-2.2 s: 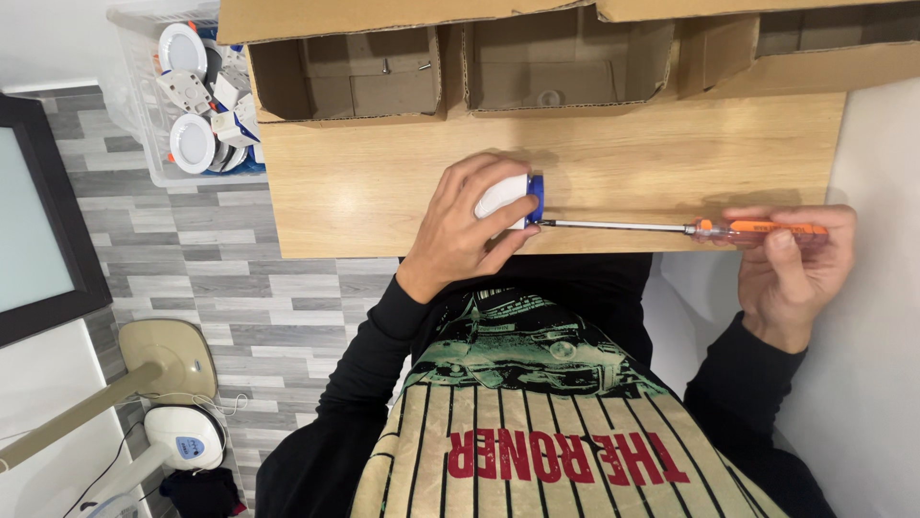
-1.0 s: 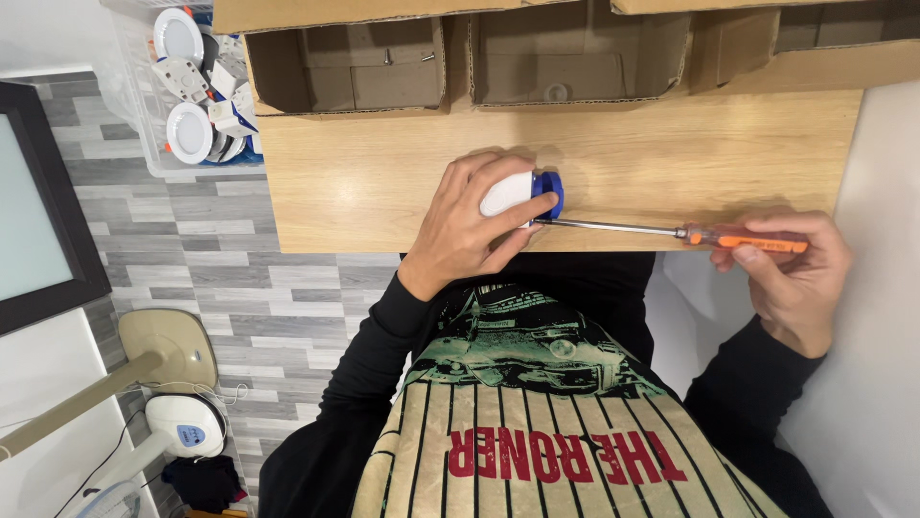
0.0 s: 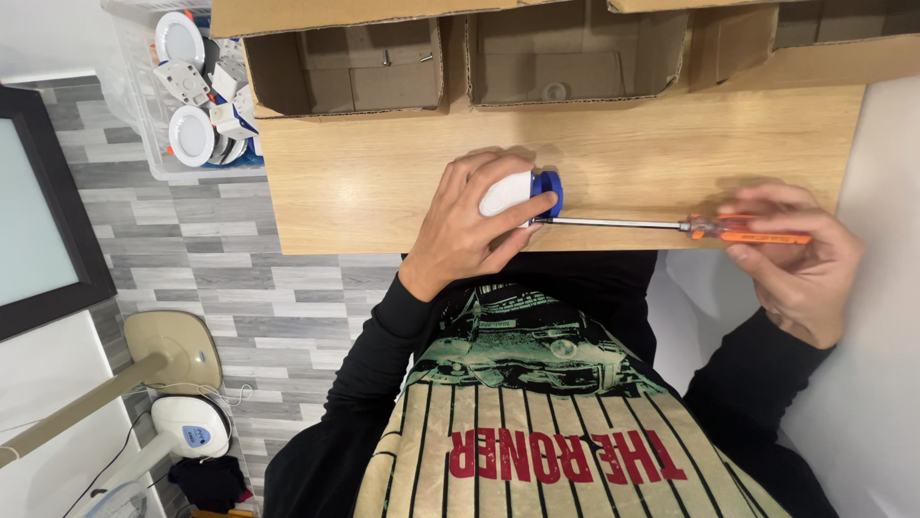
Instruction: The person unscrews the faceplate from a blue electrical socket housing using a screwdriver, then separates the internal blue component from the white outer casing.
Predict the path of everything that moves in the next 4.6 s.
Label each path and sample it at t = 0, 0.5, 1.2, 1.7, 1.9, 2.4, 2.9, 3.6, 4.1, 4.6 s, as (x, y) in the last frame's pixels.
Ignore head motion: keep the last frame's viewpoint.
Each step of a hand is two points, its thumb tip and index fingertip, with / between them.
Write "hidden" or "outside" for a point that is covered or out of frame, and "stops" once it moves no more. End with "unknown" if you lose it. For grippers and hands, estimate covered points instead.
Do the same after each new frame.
right hand: (725, 252)/(754, 227) (739, 238)/(751, 225) (743, 235)/(757, 221) (746, 218)/(741, 215) (744, 237)/(764, 222) (740, 225)/(745, 214) (754, 205)/(736, 222) (730, 255)/(748, 199) (741, 243)/(770, 224) (774, 211)/(758, 206)

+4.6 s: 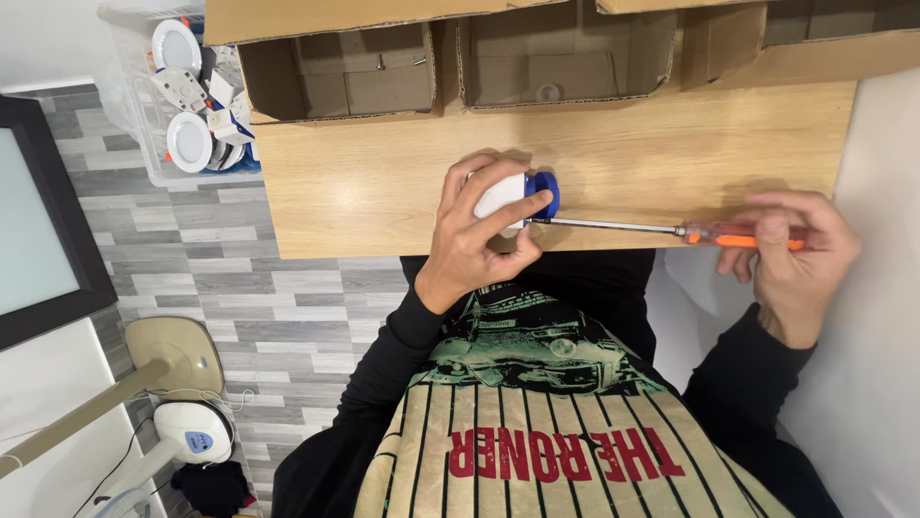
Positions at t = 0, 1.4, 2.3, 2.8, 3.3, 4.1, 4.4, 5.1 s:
orange-handled screwdriver: (680, 230) (682, 228) (698, 222) (721, 214) (708, 226) (694, 211) (687, 211) (679, 214)
small metal screw: (532, 220) (531, 215) (535, 215) (449, 146) (363, 78) stops
left hand: (523, 218)/(547, 197) (534, 218)/(547, 199) (528, 228)/(524, 224) (368, 80)/(351, 91) (541, 236)/(518, 175) (538, 213)/(538, 194) (537, 212)/(543, 191) (530, 207)/(546, 189)
right hand: (766, 207)/(751, 203) (745, 245)/(753, 233) (770, 246)/(772, 236) (791, 250)/(797, 233) (805, 226)/(820, 212) (789, 211)/(800, 204) (782, 212)/(792, 200) (740, 236)/(769, 219)

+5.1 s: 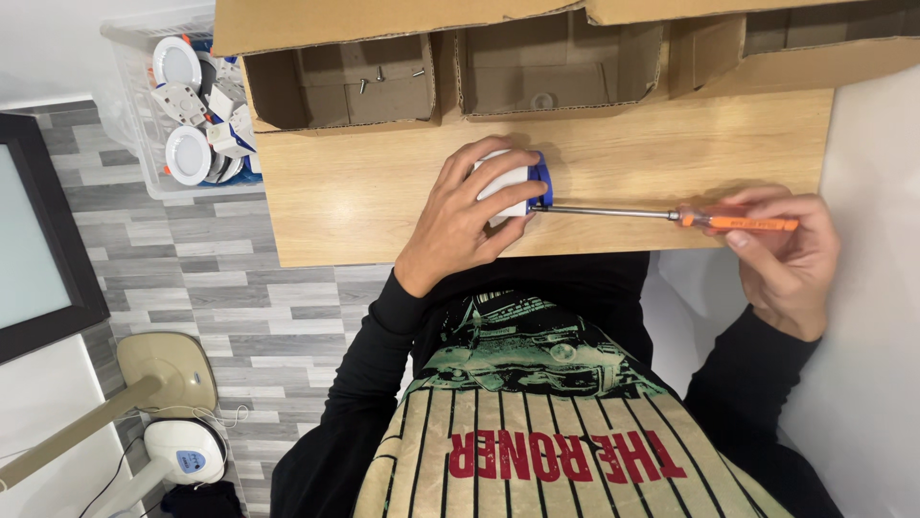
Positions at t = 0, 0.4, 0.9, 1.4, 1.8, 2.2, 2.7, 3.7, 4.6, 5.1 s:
left hand: (529, 208)/(544, 189) (532, 209)/(545, 190) (528, 208)/(545, 191) (529, 208)/(544, 189) (526, 206)/(542, 191) (529, 208)/(542, 193) (529, 210)/(539, 199) (535, 207)/(543, 199) (536, 206)/(544, 198) (547, 205)/(546, 190)
right hand: (731, 234)/(758, 217) (732, 218)/(732, 212) (753, 192)/(724, 214) (728, 227)/(751, 208) (735, 218)/(749, 211) (710, 249)/(741, 206) (732, 217)/(739, 214) (727, 235)/(756, 219) (765, 207)/(734, 209) (750, 244)/(742, 228)

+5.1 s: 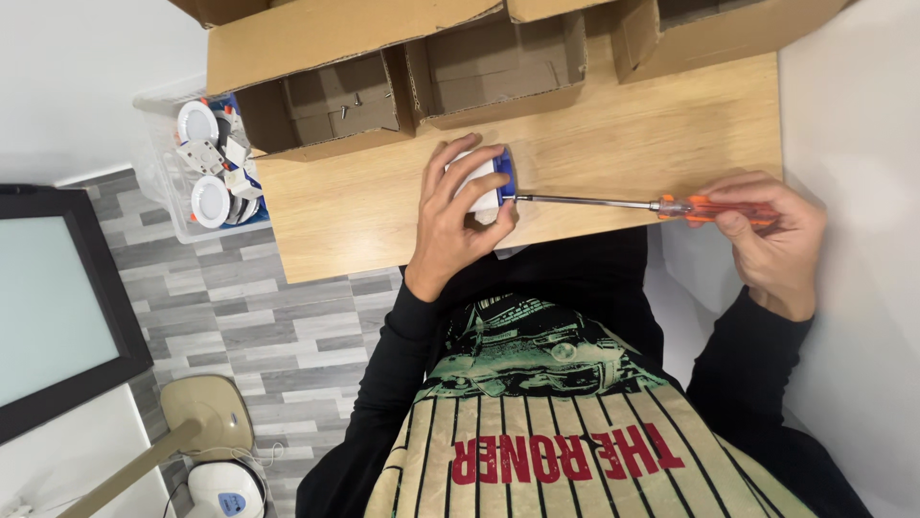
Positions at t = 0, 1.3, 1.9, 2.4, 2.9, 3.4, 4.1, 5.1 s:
orange-handled screwdriver: (653, 206) (622, 167) (611, 170) (609, 162) (609, 162) (609, 162) (609, 162) (609, 174)
white socket casing: (474, 184) (482, 181) (477, 210) (485, 193) stops
blue socket faceplate with black core: (505, 176) (506, 181) (493, 203) (499, 230) (520, 245) (528, 248) (436, 217) (449, 223)
small metal screw: (510, 197) (335, 97) stops
black rubber gasket: hidden hidden hidden hidden (529, 238) (540, 238) (724, 78) (687, 28)
left hand: (512, 198)/(507, 183) (527, 207)/(509, 145) (531, 237)/(500, 171) (528, 280)/(514, 219) (532, 295)/(521, 233) (538, 298)/(530, 235) (420, 253)/(415, 201) (393, 204)/(450, 186)
right hand: (720, 214)/(714, 200) (649, 187)/(667, 164) (635, 188)/(654, 167) (610, 199)/(621, 182) (543, 220)/(536, 212) (548, 214)/(546, 211) (808, 90)/(790, 102) (584, 170)/(578, 161)

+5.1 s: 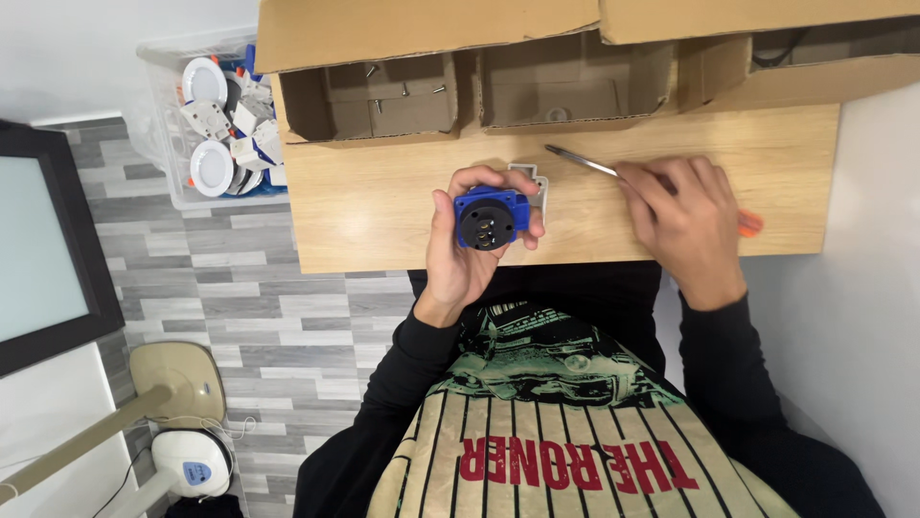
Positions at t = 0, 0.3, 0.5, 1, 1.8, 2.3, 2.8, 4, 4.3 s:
orange-handled screwdriver: (650, 186) (650, 229) (613, 257) (592, 265) (594, 268) (589, 261) (589, 269) stops
blue socket faceplate with black core: (490, 219) (499, 214) (509, 211) (513, 214) (519, 214) (499, 215) (516, 228) (501, 224) (506, 225)
left hand: (434, 192)/(496, 180) (468, 204)/(503, 180) (481, 200)/(514, 177) (484, 186)/(525, 185) (488, 182)/(534, 192) (458, 180)/(510, 189) (478, 196)/(528, 204) (466, 192)/(517, 200) (469, 195)/(523, 201)
right hand: (626, 179)/(622, 169) (641, 225)/(628, 208) (605, 263)/(594, 243) (586, 268)/(569, 247) (579, 259)/(559, 240) (585, 256)/(560, 241) (586, 261)/(556, 251) (569, 267)/(542, 252) (578, 266)/(547, 255)

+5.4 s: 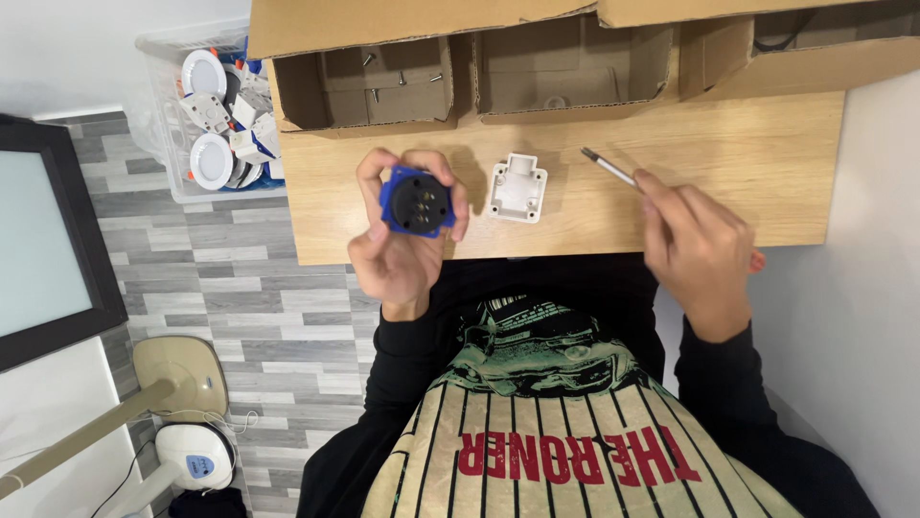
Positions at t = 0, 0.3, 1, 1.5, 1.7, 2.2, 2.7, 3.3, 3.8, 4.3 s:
orange-handled screwdriver: (670, 204) (673, 191) (664, 185) stops
blue socket faceplate with black core: (417, 201) (445, 203) (473, 206) (529, 219) (527, 219) (525, 222) stops
left hand: (382, 221)/(398, 169) (412, 229)/(424, 175) (435, 231)/(474, 159) (490, 209)/(542, 161) (489, 208)/(542, 165) (483, 205)/(542, 170) (477, 206)/(541, 178) (479, 210)/(543, 183) (480, 209)/(544, 182) (487, 216)/(548, 186)
right hand: (654, 191)/(640, 177) (644, 179)/(628, 170) (625, 175)/(623, 166) (538, 264)/(563, 196) (521, 256)/(545, 199) (520, 244)/(540, 203) (521, 246)/(539, 209) (521, 246)/(541, 210) (521, 249)/(543, 211) (527, 255)/(548, 212)

